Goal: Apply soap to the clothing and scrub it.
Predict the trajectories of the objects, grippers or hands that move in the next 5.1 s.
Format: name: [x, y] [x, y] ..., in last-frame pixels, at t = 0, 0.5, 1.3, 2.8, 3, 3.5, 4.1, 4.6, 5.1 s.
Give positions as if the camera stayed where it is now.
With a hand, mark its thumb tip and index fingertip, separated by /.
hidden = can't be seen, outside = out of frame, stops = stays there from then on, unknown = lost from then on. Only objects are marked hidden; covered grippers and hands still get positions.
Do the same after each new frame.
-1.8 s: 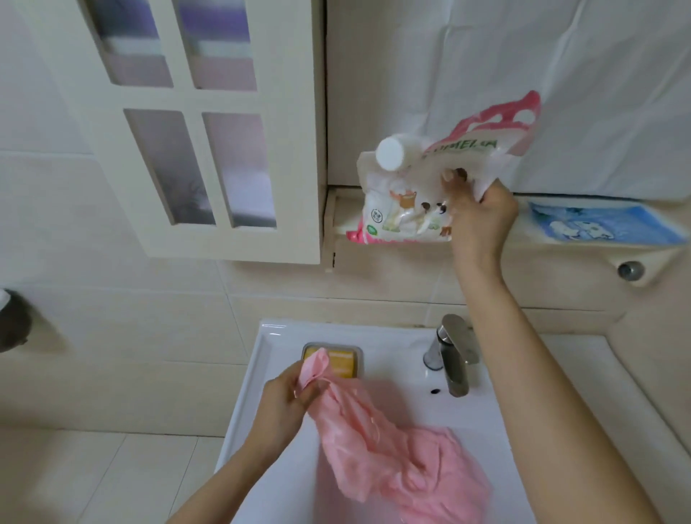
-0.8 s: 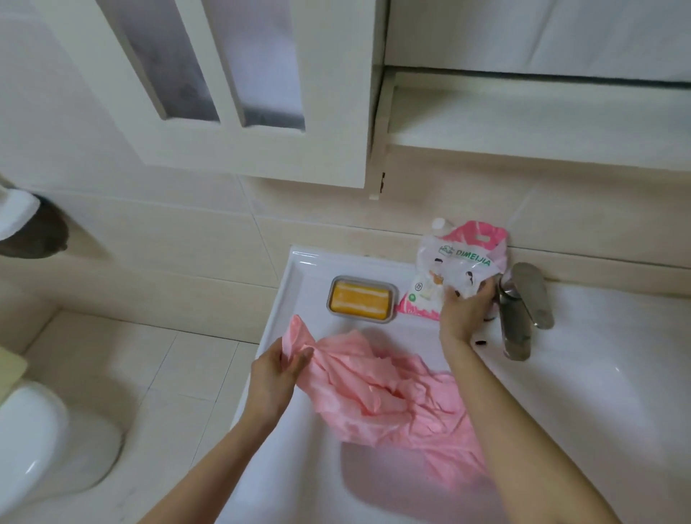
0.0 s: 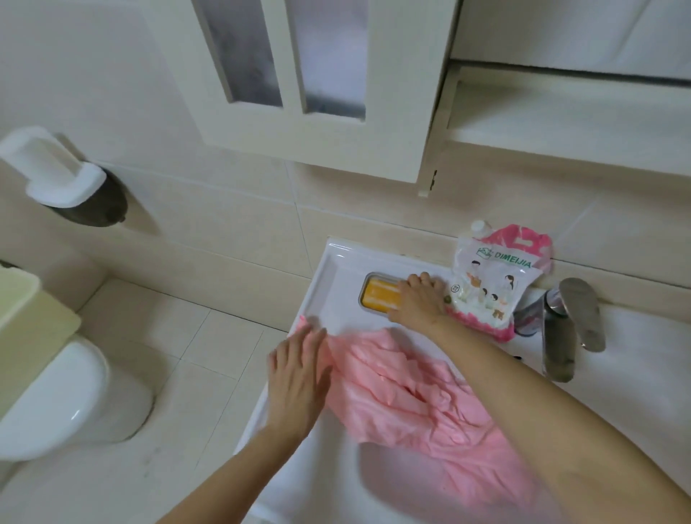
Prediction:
yellow soap bar: [385, 295] [382, 286] [329, 368] [559, 468] [551, 461] [317, 410] [312, 368] [318, 353] [363, 368]
pink garment: [416, 405] [417, 409] [394, 418] [409, 412] [407, 412] [421, 402] [404, 401] [413, 399] [400, 417]
left hand: [331, 363]/[319, 331] [327, 439]/[331, 417] [346, 457]/[330, 435] [339, 446]/[326, 433] [318, 472]/[325, 432] [331, 469]/[325, 447] [329, 476]/[328, 449] [331, 478]/[329, 447] [279, 405]/[292, 390]
right hand: [388, 313]/[402, 289] [378, 305]/[397, 282] [350, 391]/[320, 368] [543, 468]/[552, 443] [531, 456]/[551, 452] [329, 414]/[309, 394] [321, 372]/[309, 351] [320, 364]/[309, 347] [367, 378]/[363, 346]

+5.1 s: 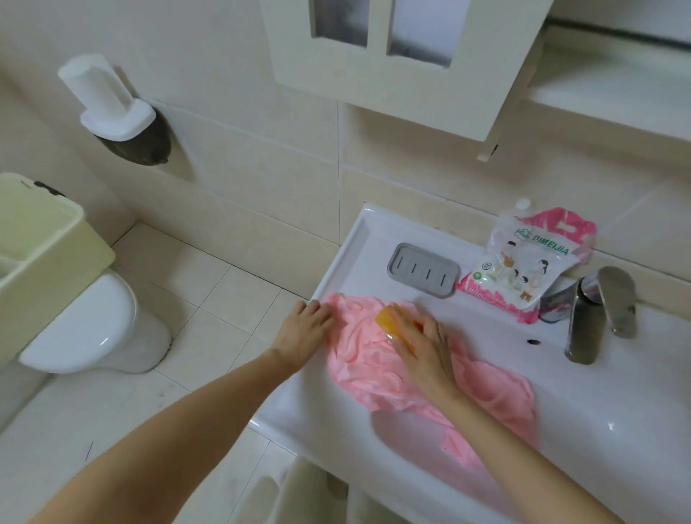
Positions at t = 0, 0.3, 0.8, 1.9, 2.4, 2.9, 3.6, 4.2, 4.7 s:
yellow soap bar: [394, 322] [397, 331] [412, 303] [360, 334] [414, 291] [412, 264] [420, 267] stops
pink garment: [416, 378] [423, 387] [425, 378] [442, 363] [422, 371] [430, 370] [440, 379] [428, 386] [419, 376]
left hand: [303, 350]/[317, 339] [344, 365]/[345, 364] [323, 328]/[327, 311] [298, 356]/[315, 329] [298, 363]/[317, 334] [340, 326]/[347, 278] [337, 303]/[326, 318] [326, 369]/[342, 341] [304, 300]/[294, 294]
right hand: [393, 336]/[390, 307] [388, 337]/[385, 320] [408, 311]/[407, 284] [363, 357]/[349, 331] [409, 305]/[408, 287] [425, 281]/[414, 256] [397, 378]/[400, 360] [396, 354]/[394, 347] [386, 339]/[387, 336]

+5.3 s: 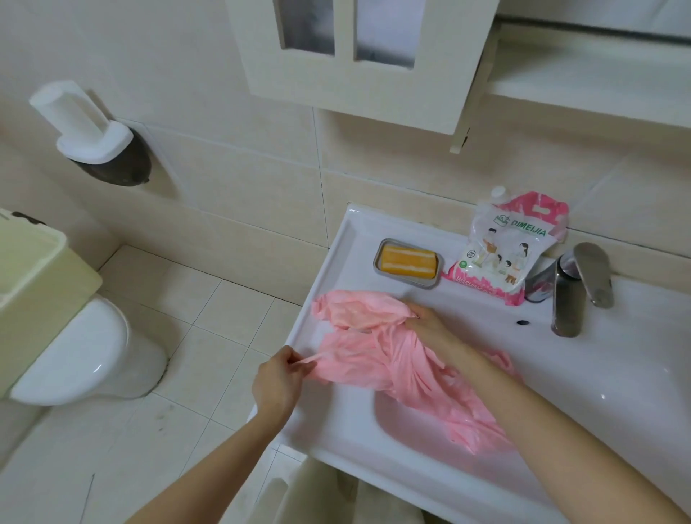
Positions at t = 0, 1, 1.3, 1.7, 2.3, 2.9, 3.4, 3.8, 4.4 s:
pink garment: [410, 365] [420, 371] [426, 362] [428, 370] [428, 371] [428, 376] [424, 353] [425, 363] [438, 360]
left hand: [307, 360]/[299, 369] [325, 364]/[330, 351] [324, 389]/[337, 373] [325, 414]/[336, 388] [322, 416]/[328, 396] [319, 420]/[324, 404] [320, 421]/[333, 391] [318, 417]/[330, 392] [316, 413]/[327, 394]
right hand: [403, 329]/[388, 307] [394, 334]/[390, 311] [360, 318]/[359, 315] [337, 353]/[344, 353] [328, 362]/[336, 367] [328, 377]/[336, 374] [350, 332]/[357, 333] [330, 366]/[340, 367] [353, 342]/[365, 326]

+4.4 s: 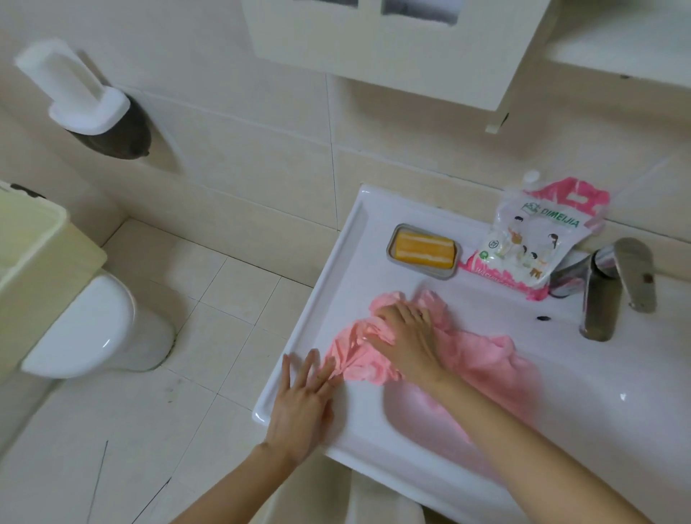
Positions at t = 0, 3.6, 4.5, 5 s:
pink garment: [453, 357] [483, 383] [483, 387] [484, 391]
left hand: [324, 406]/[335, 385] [408, 303]/[415, 320] [418, 310]/[427, 330] [408, 305]/[424, 325]
right hand: [363, 335]/[376, 318] [425, 297]/[403, 306] [424, 309]/[404, 322] [426, 307]/[413, 333]

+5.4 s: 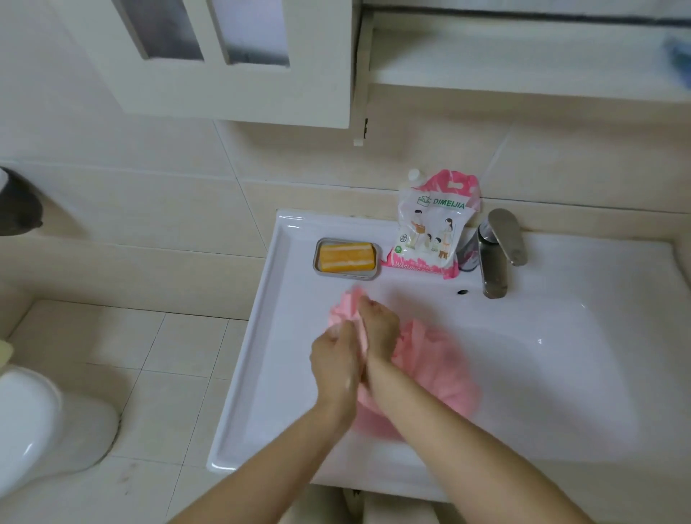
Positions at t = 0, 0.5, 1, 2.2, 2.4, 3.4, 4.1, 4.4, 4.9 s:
left hand: [345, 319]/[360, 337] [338, 321]/[356, 334] [346, 322]/[353, 338] [335, 320]/[341, 331] [321, 314]/[340, 327] [341, 331]/[353, 342] [335, 316]/[353, 334] [344, 324]/[353, 344] [344, 326]/[348, 344]
right hand: [356, 296]/[338, 319] [359, 305]/[349, 326] [347, 312]/[337, 323] [341, 313]/[329, 330] [341, 307]/[329, 327] [350, 303]/[337, 322] [357, 297]/[343, 318] [357, 294]/[346, 318] [347, 291]/[338, 311]

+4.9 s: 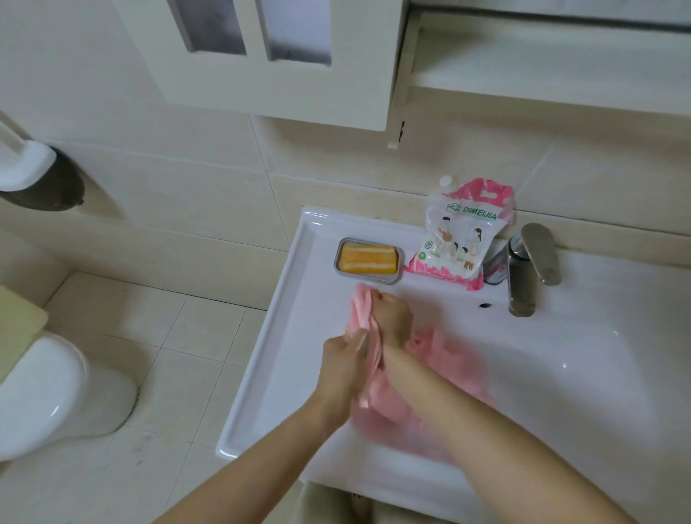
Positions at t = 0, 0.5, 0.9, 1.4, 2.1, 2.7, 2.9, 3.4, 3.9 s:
pink garment: [423, 367] [391, 376] [390, 380] [385, 375] [400, 357] [398, 355] [406, 367] stops
left hand: [361, 330]/[363, 350] [345, 336]/[309, 297] [315, 342]/[304, 353] [304, 395]/[317, 362] [290, 396]/[304, 369] [288, 398]/[306, 373] [286, 395]/[302, 366] [286, 396]/[304, 362] [287, 395]/[306, 359]
right hand: [366, 294]/[355, 314] [349, 297]/[349, 306] [348, 362]/[344, 349] [340, 317]/[349, 322] [321, 335]/[327, 337] [331, 320]/[337, 321] [302, 359]/[308, 361] [310, 347]/[316, 353] [332, 336]/[337, 340]

